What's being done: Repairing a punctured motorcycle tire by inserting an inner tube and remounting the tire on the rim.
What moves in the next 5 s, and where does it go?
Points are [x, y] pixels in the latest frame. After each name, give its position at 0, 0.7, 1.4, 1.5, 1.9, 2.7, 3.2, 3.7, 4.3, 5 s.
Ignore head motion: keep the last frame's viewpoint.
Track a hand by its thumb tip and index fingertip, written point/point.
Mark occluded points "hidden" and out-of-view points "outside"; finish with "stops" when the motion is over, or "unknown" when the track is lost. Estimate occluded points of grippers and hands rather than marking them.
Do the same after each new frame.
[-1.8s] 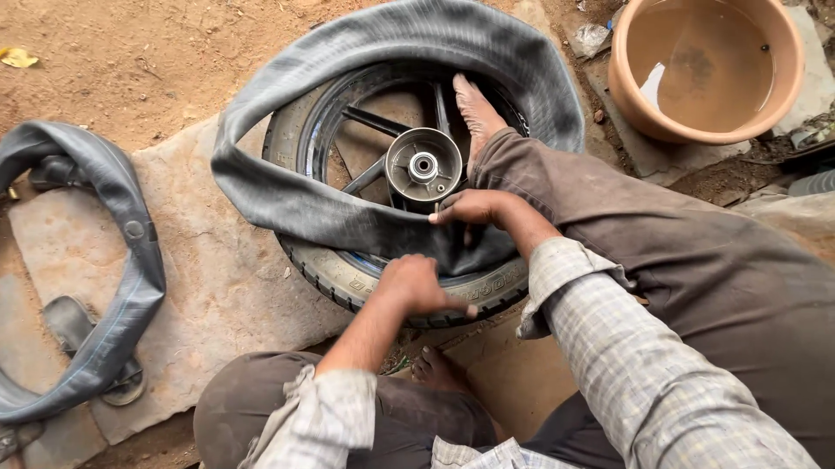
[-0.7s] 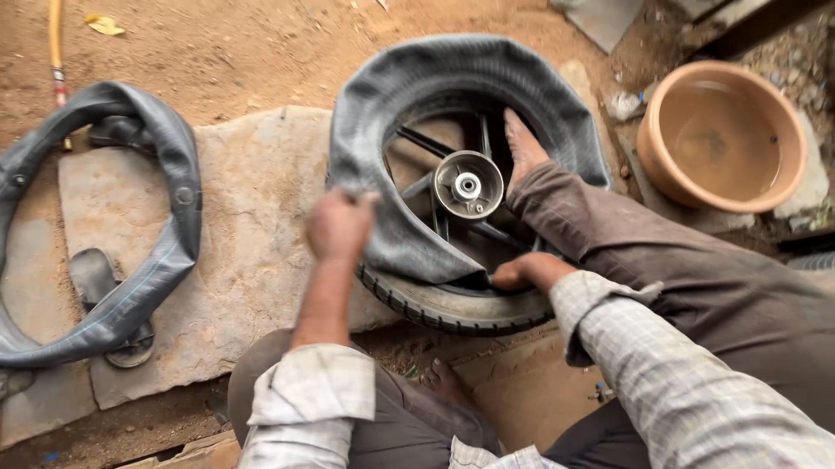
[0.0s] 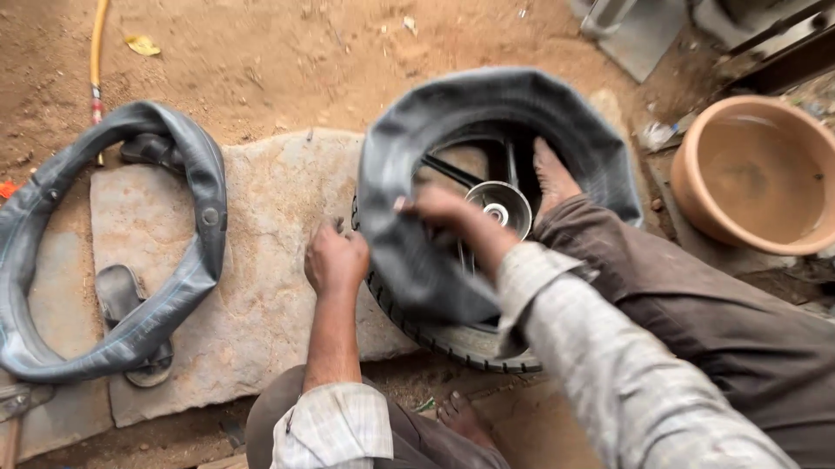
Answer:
grey rubber inner tube: [398, 241] [456, 208] [438, 191] [435, 184] [439, 171] [435, 166] [436, 157] [518, 152] [434, 296] [455, 278]
motorcycle wheel with tire: [493, 221] [482, 215] [485, 219] [484, 218] [482, 210] [480, 214] [485, 217] [477, 238] [490, 224] [498, 225]
left hand: [351, 234]/[340, 221] [460, 303]/[438, 298] [464, 311]/[444, 301] [463, 311]/[446, 295] [480, 330]/[440, 301] [473, 355]/[435, 310] [461, 313]/[442, 287] [395, 272]/[368, 254] [369, 264]/[347, 258] [401, 243]/[336, 202]
right hand: [401, 194]/[410, 202] [460, 259]/[463, 261] [428, 243]/[439, 264] [416, 234]/[421, 262] [442, 228]/[446, 282] [481, 310]/[500, 317] [498, 302]/[501, 301] [445, 341]/[447, 333] [460, 338]/[483, 294] [501, 311]/[495, 298]

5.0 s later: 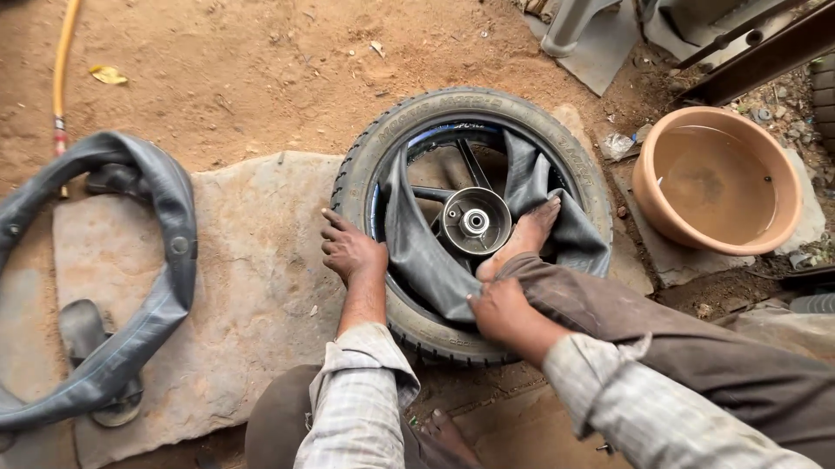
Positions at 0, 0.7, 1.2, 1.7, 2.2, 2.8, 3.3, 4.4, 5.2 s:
grey rubber inner tube: [437, 276] [418, 275] [419, 277] [412, 272] [523, 172] [522, 164] [457, 307] [427, 270] [459, 291]
motorcycle wheel with tire: [475, 224] [471, 215] [475, 210] [474, 214] [470, 209] [473, 207] [476, 226] [468, 209] [468, 227]
left hand: [384, 247]/[320, 211] [372, 244]/[320, 211] [382, 242]/[323, 209] [375, 238]/[325, 206] [384, 226]/[326, 205] [379, 234]/[328, 204] [384, 244]/[336, 212] [391, 283]/[367, 266] [364, 254]/[336, 246]
right hand: [484, 306]/[478, 295] [407, 169]/[378, 198] [384, 184]/[370, 205] [427, 282]/[425, 261] [401, 219]/[379, 263] [392, 158]/[351, 191] [445, 261]/[457, 260] [469, 329]/[466, 291] [377, 303]/[379, 276]

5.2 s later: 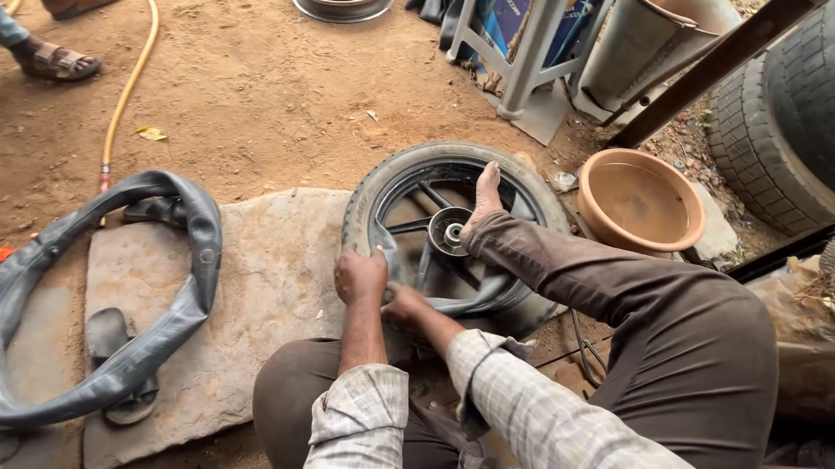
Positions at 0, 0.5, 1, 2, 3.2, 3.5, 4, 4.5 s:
grey rubber inner tube: [450, 302] [397, 264] [424, 269] [404, 276] [402, 258] [405, 259] [411, 258] [411, 265]
left hand: [376, 249]/[351, 247] [363, 245]/[353, 242] [476, 348]/[465, 316] [487, 326]/[472, 313] [497, 335]/[469, 302] [496, 338]/[470, 321] [500, 352]/[476, 329] [403, 251]/[400, 247]
right hand: [379, 312]/[381, 291] [415, 289]/[419, 289] [431, 195]/[420, 194] [475, 300]/[479, 298] [472, 287]/[500, 294] [493, 303]/[509, 304] [503, 319]/[511, 315] [454, 333]/[457, 322]

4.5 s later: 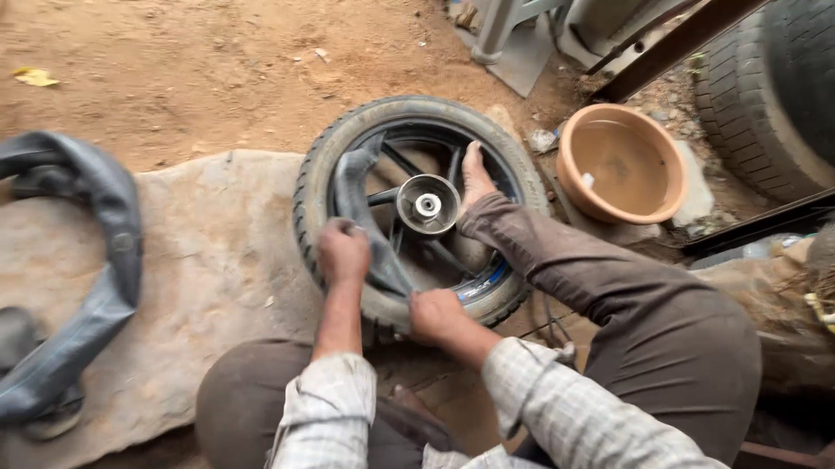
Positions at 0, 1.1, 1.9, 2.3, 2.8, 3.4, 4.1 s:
grey rubber inner tube: [372, 248] [410, 284] [370, 272] [373, 272] [421, 283] hidden hidden
motorcycle wheel with tire: [427, 210] [432, 224] [428, 220] [427, 219] [432, 221] [437, 227] [451, 254]
left hand: [363, 232]/[359, 226] [448, 370]/[434, 318] [468, 345]/[433, 315] [466, 336]/[439, 311] [456, 322]/[446, 309] [409, 184]/[379, 171] [368, 241]/[340, 229]
right hand: [422, 322]/[425, 308] [472, 308]/[481, 291] [453, 310]/[453, 314] [413, 246]/[419, 273] [412, 248]/[419, 284] [436, 280]/[443, 269] [487, 231]/[494, 224]

